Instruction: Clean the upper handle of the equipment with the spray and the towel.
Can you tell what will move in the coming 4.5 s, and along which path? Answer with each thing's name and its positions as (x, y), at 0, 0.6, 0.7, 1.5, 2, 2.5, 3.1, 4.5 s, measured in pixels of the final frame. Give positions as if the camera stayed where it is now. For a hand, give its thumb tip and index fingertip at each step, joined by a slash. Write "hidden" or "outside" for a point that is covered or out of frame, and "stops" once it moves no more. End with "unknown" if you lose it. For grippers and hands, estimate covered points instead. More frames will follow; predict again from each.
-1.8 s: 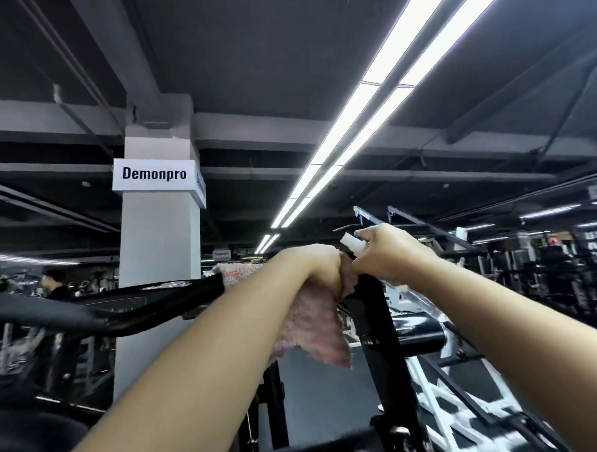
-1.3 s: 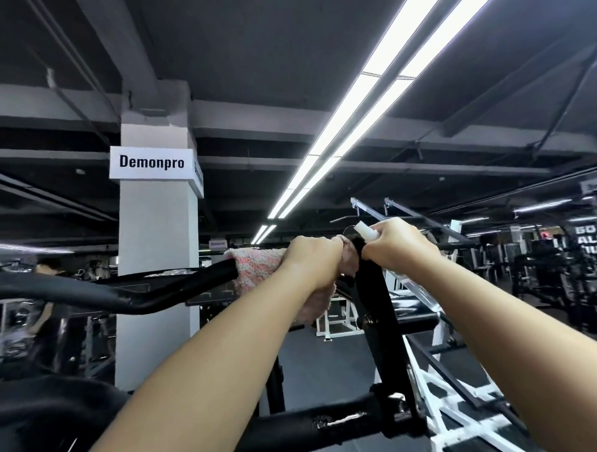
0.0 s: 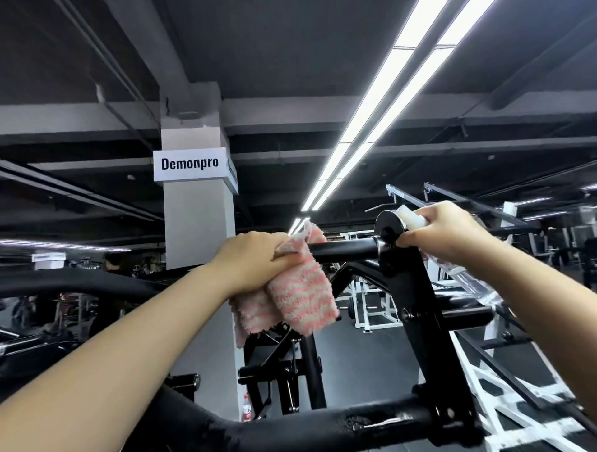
pink and white zigzag towel: (291, 291) (313, 291) (303, 288) (251, 285) (264, 305) (280, 289) (221, 313) (133, 277)
small clear spray bottle: (452, 263) (454, 269) (455, 268) (424, 233) (389, 286) (343, 290) (296, 311) (229, 270)
left hand: (310, 254)/(292, 252) (323, 261)/(323, 242) (308, 255)/(309, 242) (235, 278)/(239, 249) (301, 274)/(275, 257) (280, 222)/(261, 261) (228, 288)/(231, 256) (99, 217)/(101, 220)
right hand: (399, 243)/(412, 245) (399, 242)/(406, 245) (398, 243)/(405, 245) (398, 219)/(398, 205) (338, 242)/(345, 244) (298, 246)/(305, 254) (233, 284)/(232, 249) (185, 234)/(188, 247)

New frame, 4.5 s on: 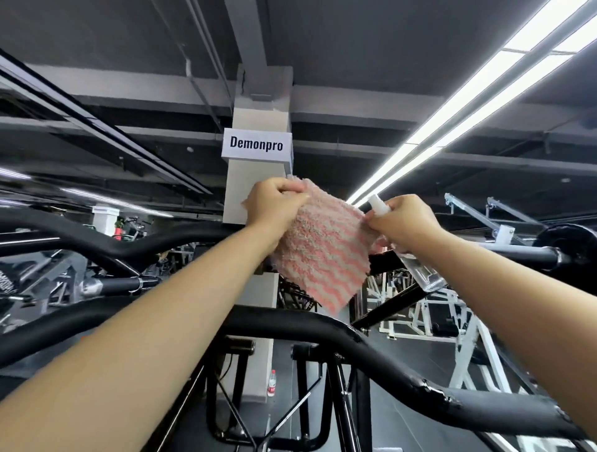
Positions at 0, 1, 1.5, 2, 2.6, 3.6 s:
pink and white zigzag towel: (322, 244) (301, 280) (346, 284) (384, 273) (495, 261) (463, 284)
small clear spray bottle: (410, 253) (366, 275) (472, 256) (546, 277) (585, 270) (442, 201)
left hand: (309, 188)/(306, 191) (292, 268)/(285, 248) (350, 287)/(332, 270) (403, 275)/(364, 260) (496, 242)/(465, 222) (474, 219)/(438, 233)
right hand: (369, 214)/(369, 227) (322, 269)/(314, 256) (421, 226)/(417, 224) (495, 233)/(489, 237) (531, 218)/(534, 223) (459, 260)/(456, 239)

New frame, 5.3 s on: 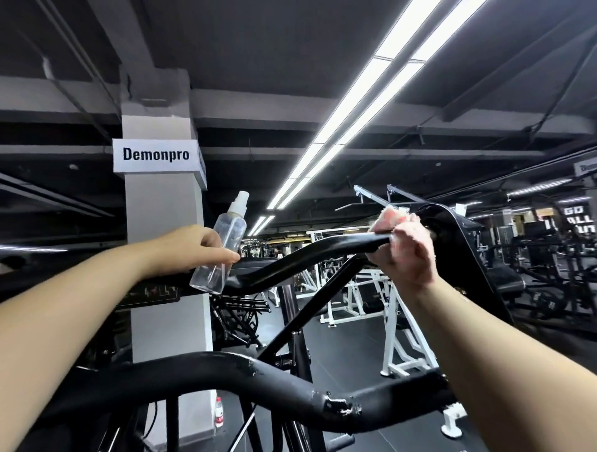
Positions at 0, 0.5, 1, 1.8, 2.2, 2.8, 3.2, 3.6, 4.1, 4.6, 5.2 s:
pink and white zigzag towel: hidden hidden (316, 256) hidden hidden (314, 250) (312, 270) (375, 210) (322, 259) (366, 310) (384, 254)

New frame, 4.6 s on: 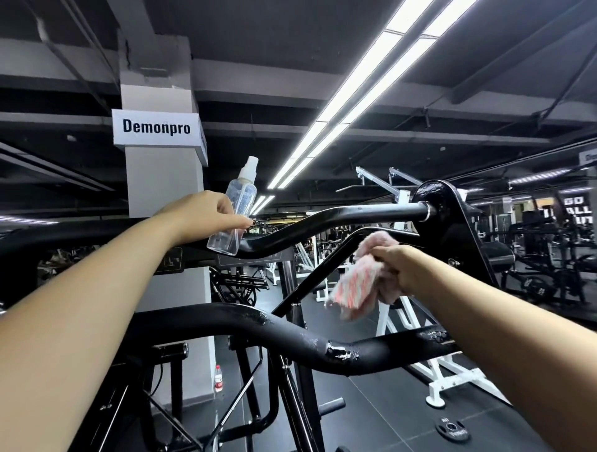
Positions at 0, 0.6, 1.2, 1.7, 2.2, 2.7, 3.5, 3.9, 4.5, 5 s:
pink and white zigzag towel: (366, 278) (386, 225) (378, 216) (349, 222) (275, 236) (238, 204) (211, 263) (185, 246) (214, 246) (233, 246)
small clear spray bottle: (233, 212) (233, 211) (237, 212) (235, 199) (187, 192) (181, 195) (171, 180) (181, 192) (189, 201) (184, 194)
left hand: (254, 218)/(225, 223) (254, 220)/(225, 223) (257, 220)/(229, 223) (253, 206)/(232, 215) (209, 193)/(188, 209) (203, 191)/(192, 212) (196, 176)/(187, 192) (200, 185)/(198, 207) (204, 193)/(191, 207) (198, 187)/(201, 205)
right hand: (371, 253)/(369, 259) (401, 197)/(394, 201) (394, 196)/(384, 198) (311, 196)/(311, 220) (236, 250)/(224, 255) (220, 172)/(240, 189) (152, 264)/(166, 248) (180, 240)/(191, 229) (222, 249)/(229, 226) (215, 229)/(240, 240)

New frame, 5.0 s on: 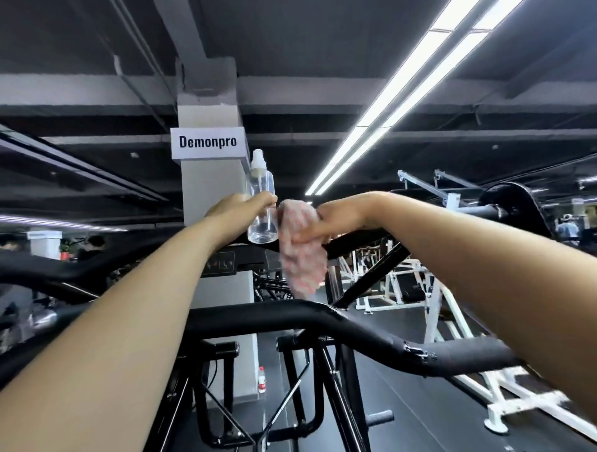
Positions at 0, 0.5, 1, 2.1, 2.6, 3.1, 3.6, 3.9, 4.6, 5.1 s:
pink and white zigzag towel: (302, 248) (262, 252) (274, 246) (393, 291) (412, 221) (391, 247) (396, 232) (396, 240) (412, 233) (334, 265)
small clear spray bottle: (262, 201) (235, 191) (253, 210) (260, 215) (262, 215) (260, 215) (259, 214) (262, 214) stops
left hand: (278, 195)/(273, 211) (260, 193)/(241, 183) (278, 206)/(253, 225) (277, 213)/(258, 229) (279, 213)/(258, 228) (277, 213)/(258, 226) (275, 213)/(253, 231) (277, 215)/(256, 232) (279, 217)/(260, 229) (281, 217)/(262, 225)
right hand: (288, 232)/(307, 243) (214, 241)/(232, 244) (295, 247)/(279, 223) (435, 277)/(435, 279) (436, 183)/(425, 174) (344, 238)/(368, 221) (366, 207)/(374, 213) (392, 202)/(400, 207) (397, 206)/(418, 214) (329, 263)/(310, 253)

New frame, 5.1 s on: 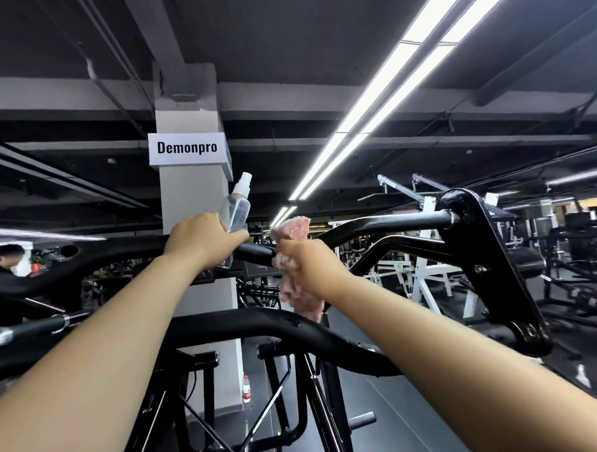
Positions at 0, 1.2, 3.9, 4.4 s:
pink and white zigzag towel: (298, 270) (428, 308) (299, 252) (284, 266)
right hand: (294, 269)/(275, 259) (408, 267)/(407, 278) (269, 242)/(249, 246) (269, 235)/(264, 242)

